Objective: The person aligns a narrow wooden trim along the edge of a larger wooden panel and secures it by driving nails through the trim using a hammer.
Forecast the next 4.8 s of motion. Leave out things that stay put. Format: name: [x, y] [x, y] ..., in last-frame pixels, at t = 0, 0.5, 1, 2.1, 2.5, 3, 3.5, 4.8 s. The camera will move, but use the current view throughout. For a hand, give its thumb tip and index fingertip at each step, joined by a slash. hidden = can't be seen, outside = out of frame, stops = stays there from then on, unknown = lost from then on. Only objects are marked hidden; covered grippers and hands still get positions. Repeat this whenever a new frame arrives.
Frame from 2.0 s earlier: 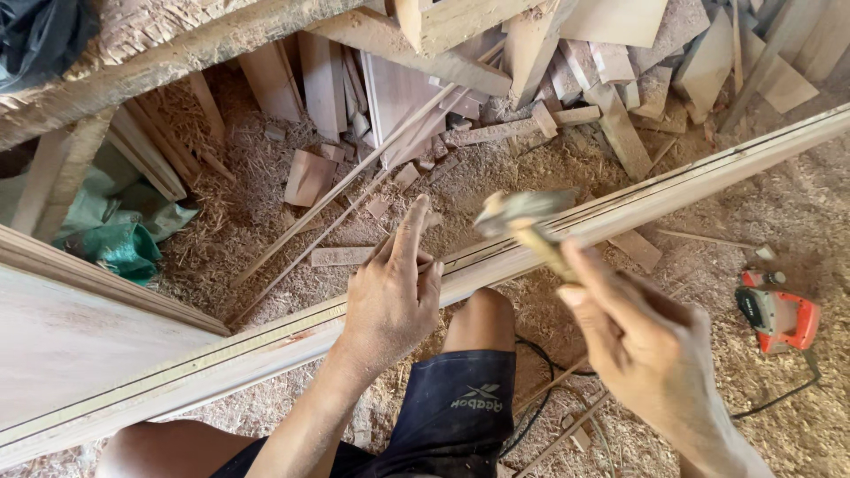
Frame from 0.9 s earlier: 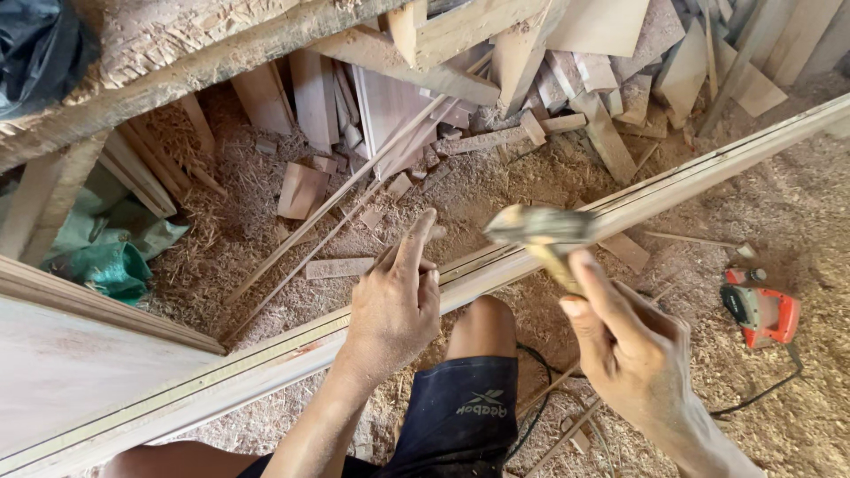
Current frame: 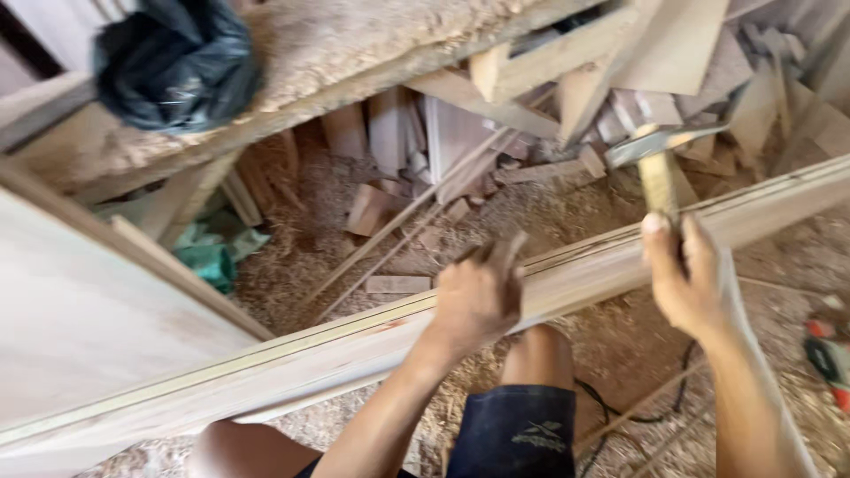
hammer with wooden handle: [656, 175] [622, 151] [617, 143] [636, 171] [660, 185] [800, 148] [798, 155] outside
small metal nail: hidden hidden hidden hidden hidden [660, 204] [718, 218] [741, 216]
left hand: [515, 272]/[516, 233] [511, 260]/[522, 259] [276, 127]/[295, 133] [119, 42]/[126, 62] [509, 182]/[507, 190] [652, 207]/[646, 201] [714, 224]/[710, 218] [733, 222]/[733, 215]
right hand: [644, 228]/[654, 251] [598, 188]/[609, 202] [586, 188]/[604, 197] [597, 204]/[620, 221] [665, 208]/[681, 211] [799, 170]/[811, 168] [802, 176]/[824, 178] outside

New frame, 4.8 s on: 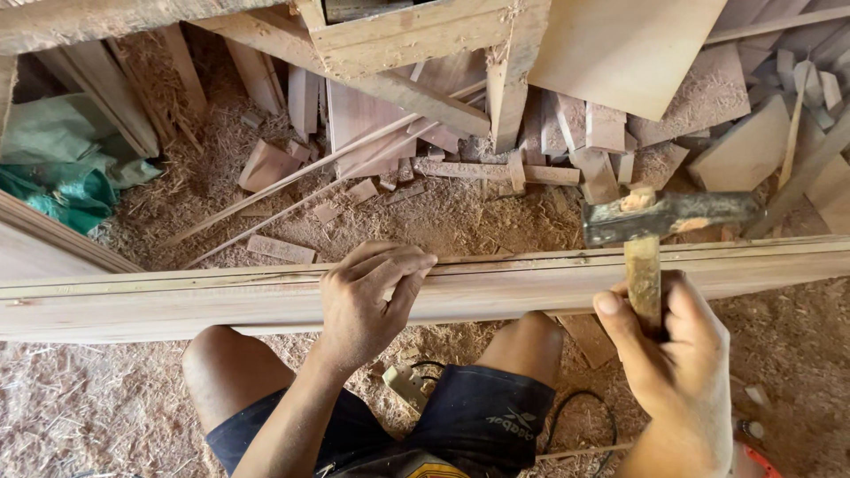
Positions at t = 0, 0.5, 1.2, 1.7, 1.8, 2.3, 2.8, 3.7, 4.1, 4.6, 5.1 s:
hammer with wooden handle: [643, 255] [538, 272] [476, 273] [471, 265] [478, 260] [493, 270] [493, 270] [462, 276] [514, 248] [477, 251] [601, 166]
left hand: [423, 267]/[426, 259] [426, 271]/[426, 265] [423, 271]/[414, 234] [419, 262]/[411, 226] [410, 256]/[403, 215] [394, 257]/[380, 272] [397, 261]/[383, 276] [393, 255]/[381, 272] [392, 249]/[379, 268] [396, 248]/[387, 266] [235, 190]/[244, 196]
right hand: [607, 298]/[621, 300] [562, 325]/[566, 293] [524, 330]/[510, 278] [523, 324]/[498, 263] [525, 321]/[512, 259] [520, 320]/[521, 265] [518, 320]/[516, 269] [502, 322]/[493, 278] [518, 302]/[518, 258] [514, 308]/[501, 254] [600, 206]/[608, 218]

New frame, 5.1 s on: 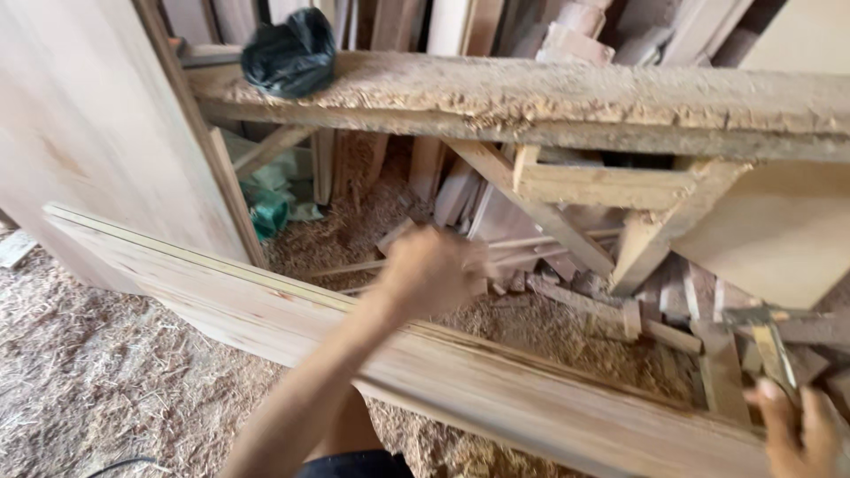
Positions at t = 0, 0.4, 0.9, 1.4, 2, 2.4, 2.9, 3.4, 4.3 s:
hammer with wooden handle: [770, 352] [813, 368] [821, 383] [831, 405] [836, 415] [827, 408] [821, 406] [820, 396] outside
black plastic bag of nails: [290, 56] [290, 42] [425, 46] [428, 50] [430, 58] [428, 57] [435, 59] hidden hidden
small metal nail: hidden hidden hidden hidden hidden hidden hidden [496, 52] outside
left hand: [465, 266]/[463, 272] [315, 77]/[308, 79] [438, 67]/[439, 61] [424, 102]/[425, 90] [406, 87]/[411, 76] [416, 94]/[421, 92] [415, 72]/[410, 81] [486, 53]/[496, 49] outside
right hand: [765, 391]/[770, 406] [780, 386]/[780, 402] [787, 399]/[795, 416] [791, 407]/[806, 426] [793, 424]/[818, 440] [785, 438]/[792, 452] [777, 427]/[790, 462] [776, 411]/[786, 425] outside

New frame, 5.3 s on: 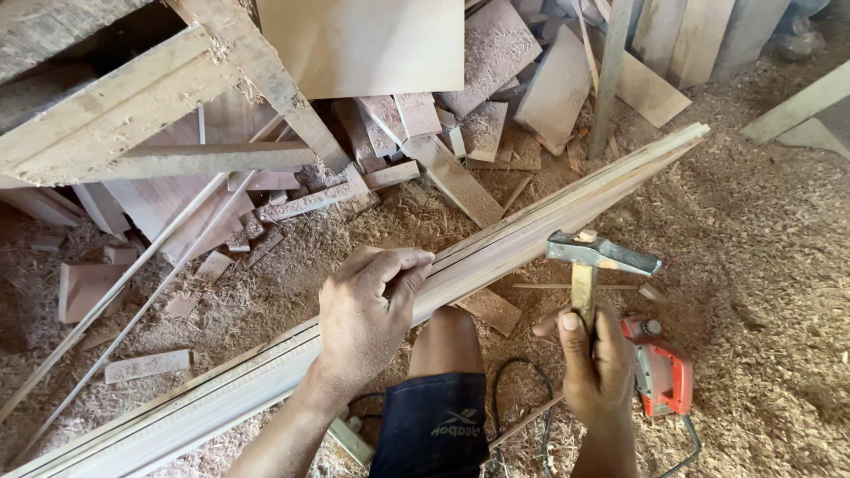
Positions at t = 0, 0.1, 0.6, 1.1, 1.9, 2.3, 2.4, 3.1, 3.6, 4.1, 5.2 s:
hammer with wooden handle: [584, 280] [580, 280] [566, 307] [509, 275] [479, 276] [497, 273] [512, 270] [487, 276] [484, 267] [481, 277] [535, 277]
left hand: [421, 267]/[422, 258] [423, 265]/[423, 257] [433, 271]/[427, 263] [429, 270]/[417, 238] [431, 278]/[415, 241] [428, 278]/[415, 236] [422, 281]/[408, 234] [417, 279]/[408, 228] [416, 280]/[423, 252] [417, 284]/[418, 246] [412, 278]/[409, 274]
right hand: [570, 317]/[562, 320] [567, 319]/[559, 319] [555, 335]/[557, 320] [543, 326]/[543, 278] [528, 327]/[512, 279] [536, 328]/[524, 280] [543, 329]/[540, 279] [511, 329]/[515, 280] [518, 321]/[514, 275] [525, 331]/[513, 282] [554, 328]/[560, 287]

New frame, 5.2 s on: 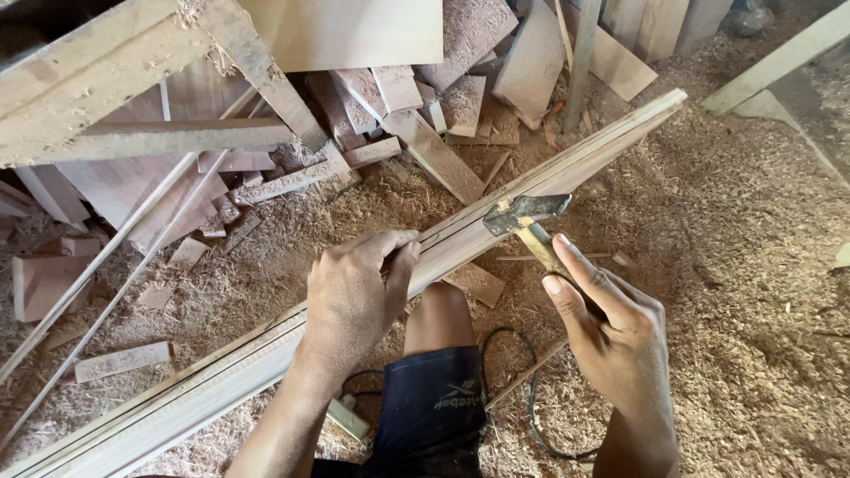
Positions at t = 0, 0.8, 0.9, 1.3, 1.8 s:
hammer with wooden handle: [535, 239] [474, 240] [484, 239] [507, 235] [475, 239]
right hand: [554, 287]/[560, 247] [523, 286]/[513, 242] [531, 286]/[524, 241] [533, 284]/[531, 240] [524, 285]/[514, 240]

